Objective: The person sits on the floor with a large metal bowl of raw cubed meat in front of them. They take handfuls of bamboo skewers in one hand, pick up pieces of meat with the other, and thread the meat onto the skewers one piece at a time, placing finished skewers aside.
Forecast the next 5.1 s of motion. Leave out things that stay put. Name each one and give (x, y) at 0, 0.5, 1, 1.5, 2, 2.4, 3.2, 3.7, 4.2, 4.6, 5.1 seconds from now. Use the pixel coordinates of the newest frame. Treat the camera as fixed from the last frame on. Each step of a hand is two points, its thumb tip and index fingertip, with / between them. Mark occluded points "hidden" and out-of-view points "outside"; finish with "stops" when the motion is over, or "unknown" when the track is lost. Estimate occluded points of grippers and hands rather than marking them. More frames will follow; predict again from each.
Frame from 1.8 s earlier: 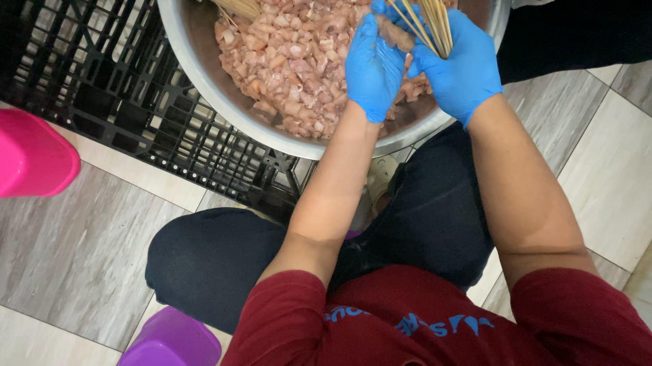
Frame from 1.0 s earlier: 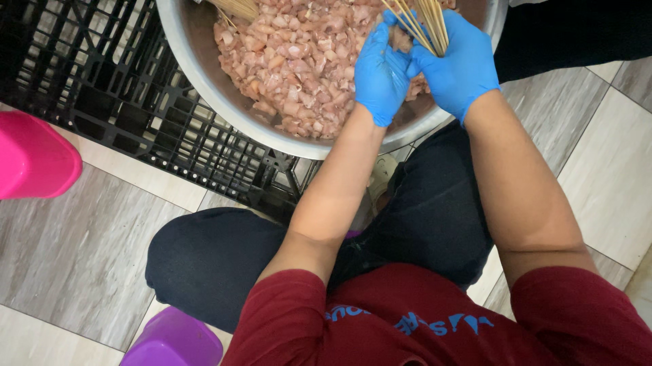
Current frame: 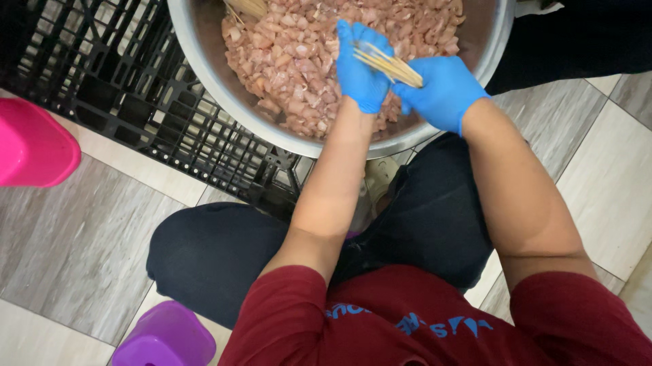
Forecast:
bundle of bamboo skewers: (393, 67) (400, 52) (406, 37) (412, 22) (364, 36) (362, 32) (370, 39) (373, 42) (371, 42) (344, 50) (332, 71)
bamboo skewer with meat: hidden hidden hidden hidden hidden hidden (337, 41) (338, 45) (343, 49) (320, 57) (303, 75)
bamboo skewer with meat: hidden hidden hidden hidden hidden hidden (346, 58) (347, 62) (342, 63) (315, 71) (302, 92)
piece of raw meat: hidden hidden hidden hidden hidden hidden (297, 30) (303, 36) (312, 39) (300, 42) hidden
left hand: (338, 19)/(359, 28) (404, 76)/(395, 86) (407, 114)/(405, 108) (393, 119)/(391, 113) (329, 78)/(339, 63) (294, 44)/(294, 26) (294, 34)/(298, 17) (303, 42)/(304, 24) (296, 29)/(306, 19) (283, 22)/(299, 33) outside/(250, 23)
right hand: (399, 88)/(399, 89) (379, 5)/(394, 11) outside/(411, 2) (413, 46)/(418, 38) (372, 62)/(381, 56) (364, 53)/(359, 48) (371, 59)/(375, 66) (369, 62)/(377, 74) (364, 63)/(365, 65) (342, 74)/(337, 79) (327, 94)/(323, 107)

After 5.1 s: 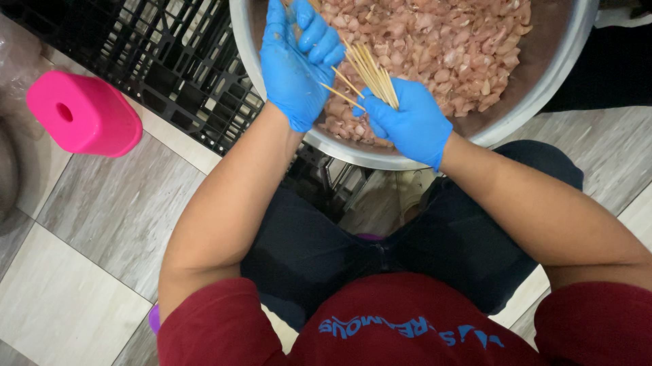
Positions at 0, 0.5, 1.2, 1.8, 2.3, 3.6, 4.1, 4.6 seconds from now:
bundle of bamboo skewers: (374, 78) (374, 86) (379, 78) (371, 72) (399, 69) hidden hidden (441, 41)
bamboo skewer with meat: (344, 80) (334, 89) (342, 84) (337, 73) hidden hidden hidden (422, 56)
bamboo skewer with meat: (342, 97) (333, 96) (336, 78) (331, 70) (367, 72) hidden hidden (416, 68)
piece of raw meat: hidden hidden hidden hidden hidden hidden (382, 59) (364, 42)
left hand: outside/(300, 29) outside/(289, 42) (313, 15)/(306, 48) (318, 19)/(319, 41) unknown
right hand: (367, 101)/(362, 112) (354, 107)/(343, 118) (358, 93)/(350, 101) (352, 81)/(339, 90) (380, 79)/(368, 87) (431, 79)/(429, 89) (466, 69)/(473, 82) (441, 64)/(453, 73)

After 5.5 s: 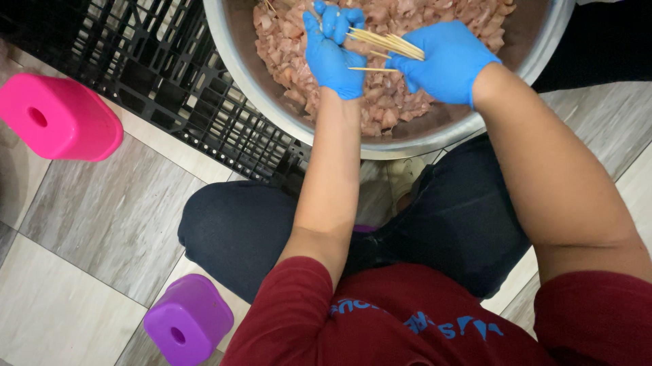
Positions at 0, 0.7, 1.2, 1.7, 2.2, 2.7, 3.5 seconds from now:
bundle of bamboo skewers: (393, 44) (412, 12) (418, 8) (418, 12) (407, 18) (408, 20) (430, 9)
bamboo skewer with meat: (377, 54) (372, 25) (376, 20) (377, 24) (368, 29) (370, 31) hidden
bamboo skewer with meat: (373, 69) (373, 38) (382, 39) (379, 37) (370, 38) (370, 40) (387, 18)
left hand: (304, 12)/(319, 13) (321, 13)/outside outside outside/(338, 0) outside/(332, 2) outside/(341, 1) outside
right hand: (394, 63)/(402, 68) (397, 38)/(385, 46) (399, 34)/(386, 44) (402, 35)/(395, 39) (386, 40)/(380, 51) (390, 40)/(383, 52) (404, 24)/(390, 41)

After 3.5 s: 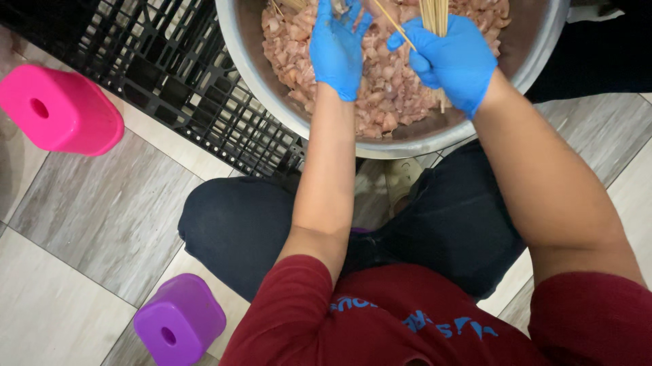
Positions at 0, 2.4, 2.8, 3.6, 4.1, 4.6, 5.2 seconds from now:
bundle of bamboo skewers: (435, 18) hidden (444, 36) (448, 28) (439, 29) (430, 28) (391, 39)
bamboo skewer with meat: hidden hidden (423, 43) (420, 31) (412, 35) (401, 37) (368, 48)
bamboo skewer with meat: (394, 24) hidden (408, 54) (406, 39) (398, 44) (391, 40) (364, 66)
left hand: outside (377, 38)/(381, 31) (347, 5)/outside (351, 6)/(356, 5) (357, 5)/(358, 16) (344, 5)/(361, 3) outside/(331, 23)

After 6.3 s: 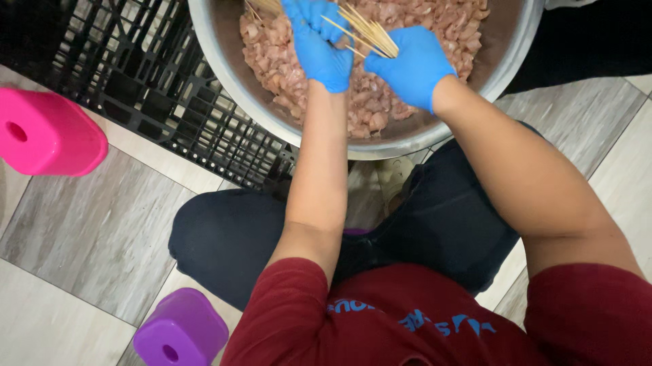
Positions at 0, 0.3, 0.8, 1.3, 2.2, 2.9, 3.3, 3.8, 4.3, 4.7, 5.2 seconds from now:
bundle of bamboo skewers: (374, 35) (411, 25) hidden hidden (433, 26) hidden hidden (509, 54) (515, 48) (497, 36) (425, 15)
bamboo skewer with meat: (358, 53) hidden hidden hidden hidden hidden hidden hidden hidden (456, 33) (383, 11)
piece of raw meat: hidden hidden hidden hidden (363, 40) hidden hidden hidden hidden hidden outside
left hand: outside/(312, 11) (351, 29)/(368, 31) (402, 115)/(403, 113) (405, 116)/(403, 110) (356, 26)/(372, 9) (397, 30)/(391, 39) (393, 21)/(388, 32) (470, 46)/(473, 32) (489, 49)/(487, 41) (431, 16)/(431, 18) outside
right hand: (371, 63)/(376, 57) (424, 66)/(431, 63) unknown

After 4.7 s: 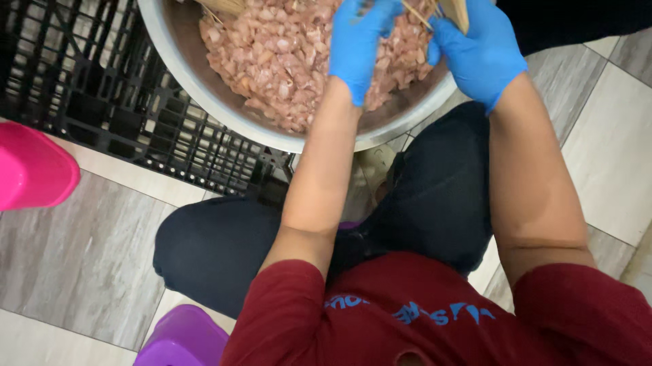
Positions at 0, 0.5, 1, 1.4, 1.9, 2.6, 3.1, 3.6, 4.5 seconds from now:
bundle of bamboo skewers: (455, 13) outside (397, 21) (407, 38) (404, 35) (398, 22) (386, 22) (381, 25) (369, 28)
bamboo skewer with meat: (416, 14) outside (357, 20) (368, 36) (365, 34) (369, 34) (359, 37) (355, 39) (347, 40)
piece of raw meat: hidden hidden hidden hidden hidden (342, 22) (329, 28) stops
left hand: (390, 0)/(390, 2) outside (323, 25)/(324, 28) (354, 84)/(359, 59) (368, 57)/(363, 71) outside (301, 6)/(314, 13) (302, 7)/(308, 8) (305, 5)/(312, 6)
right hand: (438, 25)/(432, 22) (382, 23)/(378, 16) (408, 31)/(403, 40) (394, 45)/(394, 41) (393, 49)/(392, 41) (399, 47)/(402, 49) (389, 50)/(390, 55) (381, 54)/(381, 59) (369, 59)/(368, 65)

